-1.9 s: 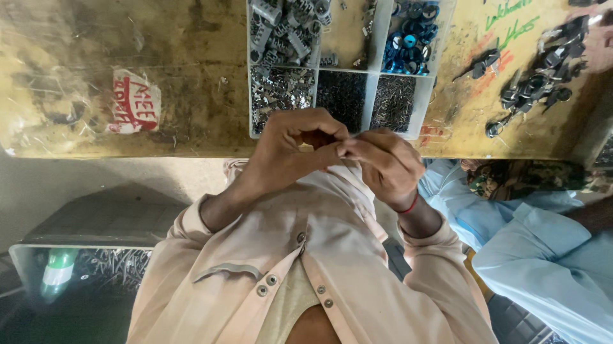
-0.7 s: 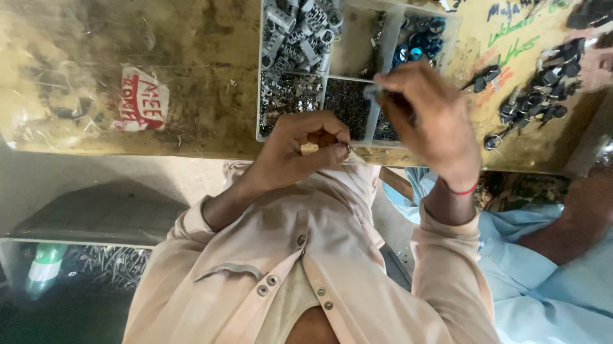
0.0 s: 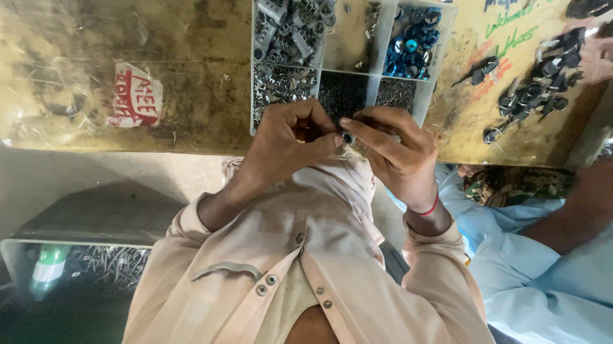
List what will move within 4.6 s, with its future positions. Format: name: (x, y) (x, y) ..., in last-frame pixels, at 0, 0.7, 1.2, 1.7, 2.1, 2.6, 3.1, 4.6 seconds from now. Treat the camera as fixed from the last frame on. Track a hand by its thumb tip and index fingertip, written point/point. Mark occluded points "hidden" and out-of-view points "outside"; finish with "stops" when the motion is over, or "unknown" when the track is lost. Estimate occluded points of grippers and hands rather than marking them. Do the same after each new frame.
keys with blue-capped lock cylinder: hidden hidden hidden hidden hidden hidden (437, 113) (358, 123)
grey lock cylinder: (347, 137) (351, 126) (354, 127) (356, 128) (350, 130) (341, 134) (343, 133) (334, 143)
blue lock cap: hidden hidden hidden (367, 132) (351, 147) (348, 134) (352, 134) (342, 146)
left hand: (337, 140)/(328, 138) (346, 134)/(349, 122) (342, 139)/(347, 130) (327, 188)/(345, 142) (355, 150)/(369, 110) (337, 132)/(350, 116) (345, 139)/(352, 119) (336, 152)/(343, 132)
right hand: (358, 137)/(349, 123) (344, 145)/(357, 110) (435, 51)/(441, 45) (375, 128)/(373, 121) (359, 148)/(374, 129) (434, 113)/(444, 99) (429, 116)/(443, 105) (342, 161)/(390, 133)

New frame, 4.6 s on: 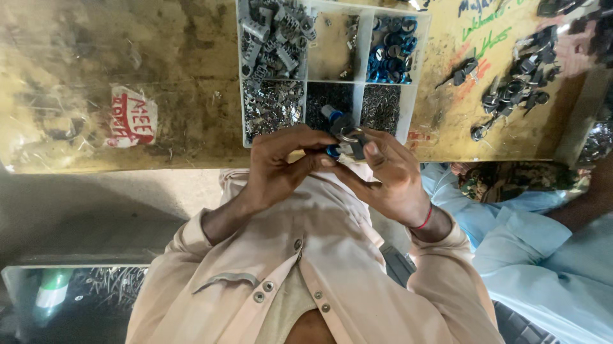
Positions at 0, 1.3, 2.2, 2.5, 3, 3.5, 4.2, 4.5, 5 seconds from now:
black-headed keys on a ring: (461, 73) (461, 73) (461, 73) (461, 73) (456, 76) (451, 79) (362, 137) (389, 113) (434, 73)
grey lock cylinder: (325, 150) (317, 142) (320, 143) (322, 141) (321, 145) (318, 146) (337, 137) (371, 107) (438, 48)
blue lock cap: (332, 152) (327, 143) (331, 143) (333, 142) (330, 146) (327, 146) (344, 137) (348, 148) (390, 105)
left hand: (328, 158)/(333, 138) (326, 152)/(328, 129) (325, 150)/(331, 127) (324, 151)/(333, 129) (324, 155)/(330, 132) (320, 153)/(327, 132) (336, 144)/(343, 123) (341, 155)/(345, 134) (275, 123)/(272, 115)
right hand: (334, 167)/(374, 137) outside (381, 40)/(382, 26) (347, 39)/(341, 31) (411, 52)/(406, 42) (451, 91)/(451, 69) (372, 134)/(368, 123) (354, 153)/(355, 120) (443, 92)/(463, 56)

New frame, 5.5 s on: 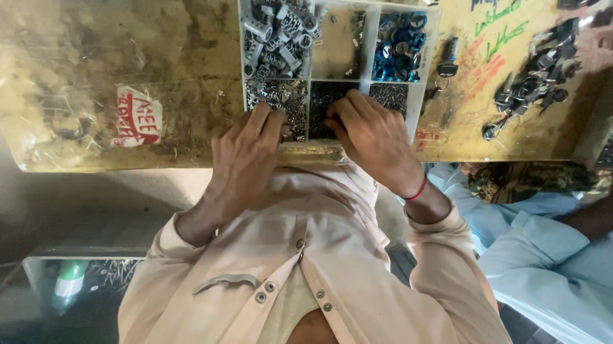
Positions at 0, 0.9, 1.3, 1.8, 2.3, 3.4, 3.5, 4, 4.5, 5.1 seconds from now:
small metal lock shutter: hidden (331, 125) (340, 126) (338, 129) (333, 127) (342, 141) (346, 140) (347, 146) (340, 141) (329, 143)
left hand: (278, 134)/(278, 123) (321, 126)/(324, 120) (331, 128)/(337, 115) (327, 130)/(332, 123) (329, 135)/(331, 117) (335, 144)/(339, 135) (339, 141)/(342, 133) (337, 147)/(340, 141) (331, 143)/(334, 136) (327, 146)/(327, 141)
right hand: (329, 124)/(335, 117) (351, 131)/(346, 127) (354, 127)/(348, 127) (345, 129)/(341, 128) (341, 132)/(344, 123) (385, 121)/(391, 114) (371, 139)/(377, 131) (348, 151)/(357, 143) (344, 145)/(350, 139) (336, 146)/(339, 139)

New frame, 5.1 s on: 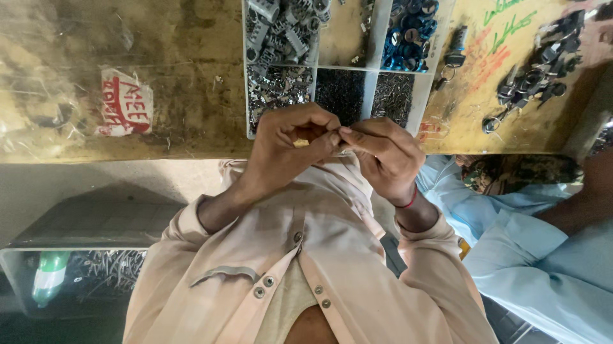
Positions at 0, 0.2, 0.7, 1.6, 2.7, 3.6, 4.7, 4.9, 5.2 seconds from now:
grey lock cylinder: hidden hidden hidden (352, 127) (349, 135) (345, 141) (350, 129) (351, 118) (352, 120)
blue lock cap: hidden hidden hidden hidden hidden hidden (435, 51) (392, 103) (382, 116)
left hand: (337, 137)/(337, 133) (332, 141)/(334, 135) (323, 139)/(326, 135) (337, 135)/(332, 134) (337, 136)/(330, 137) (333, 139)/(325, 143) (336, 133)/(342, 129) (333, 134)/(349, 126) (332, 136)/(350, 127)
right hand: (346, 138)/(350, 131) (342, 147)/(349, 134) (334, 12)/outside (362, 130)/(349, 108) (354, 138)/(352, 120) (354, 143)/(348, 128) (426, 55)/(425, 52) (388, 118)/(396, 96) (381, 129)/(390, 102)

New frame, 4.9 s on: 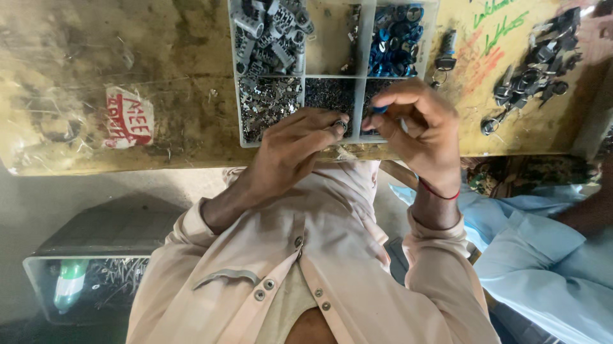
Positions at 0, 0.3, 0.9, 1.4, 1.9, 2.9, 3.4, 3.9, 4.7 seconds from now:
black-headed keys on a ring: (443, 67) (443, 67) (443, 67) (443, 67) (399, 117) (366, 153) hidden hidden hidden
grey lock cylinder: (448, 39) (448, 39) (448, 39) (448, 39) (371, 95) (370, 181) hidden hidden hidden
blue lock cap: (446, 51) (446, 51) (446, 51) (446, 51) (380, 100) (369, 169) hidden hidden hidden
blue lock cap: (379, 109) (370, 122) (345, 145) (351, 141) (371, 141) hidden hidden hidden hidden
left hand: (324, 141)/(337, 132) (323, 143)/(338, 133) (340, 156)/(355, 116) (347, 143)/(351, 122) (357, 147)/(368, 125) (350, 166)/(346, 160) (285, 129)/(278, 117) (276, 134)/(275, 123) (319, 138)/(328, 122)
right hand: (377, 123)/(382, 102) (370, 135)/(377, 108) (349, 146)/(353, 118) (428, 104)/(434, 83) (398, 128)/(439, 118) (359, 197)/(359, 141) (338, 121)/(340, 105) (336, 120)/(336, 112) (341, 134)/(339, 127)

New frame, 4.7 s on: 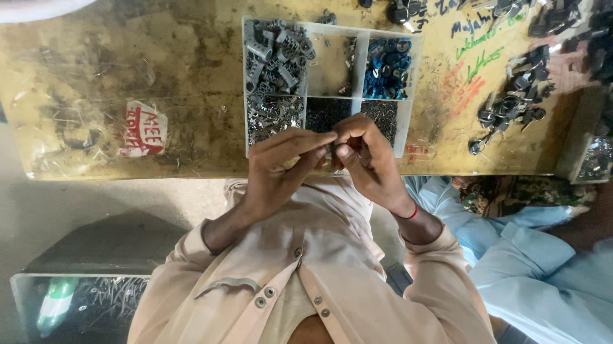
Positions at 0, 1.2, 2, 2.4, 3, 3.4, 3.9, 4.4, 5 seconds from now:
small metal lock shutter: (332, 145) (327, 159) (329, 154) (336, 150) (334, 149) (328, 155) stops
left hand: (320, 150)/(329, 135) (316, 164)/(320, 159) (323, 158)/(325, 150) (328, 152)/(330, 141) (327, 150)/(327, 143) (324, 157)/(326, 154) (327, 156)/(332, 155) (326, 161)/(331, 155) (323, 158)/(325, 156)
right hand: (340, 147)/(338, 141) (336, 164)/(335, 150) (375, 136)/(385, 130) (345, 154)/(352, 145) (340, 151)/(347, 150) (339, 156)/(335, 153) (341, 156)/(344, 153) (343, 155)/(339, 149) (371, 119)/(373, 111)

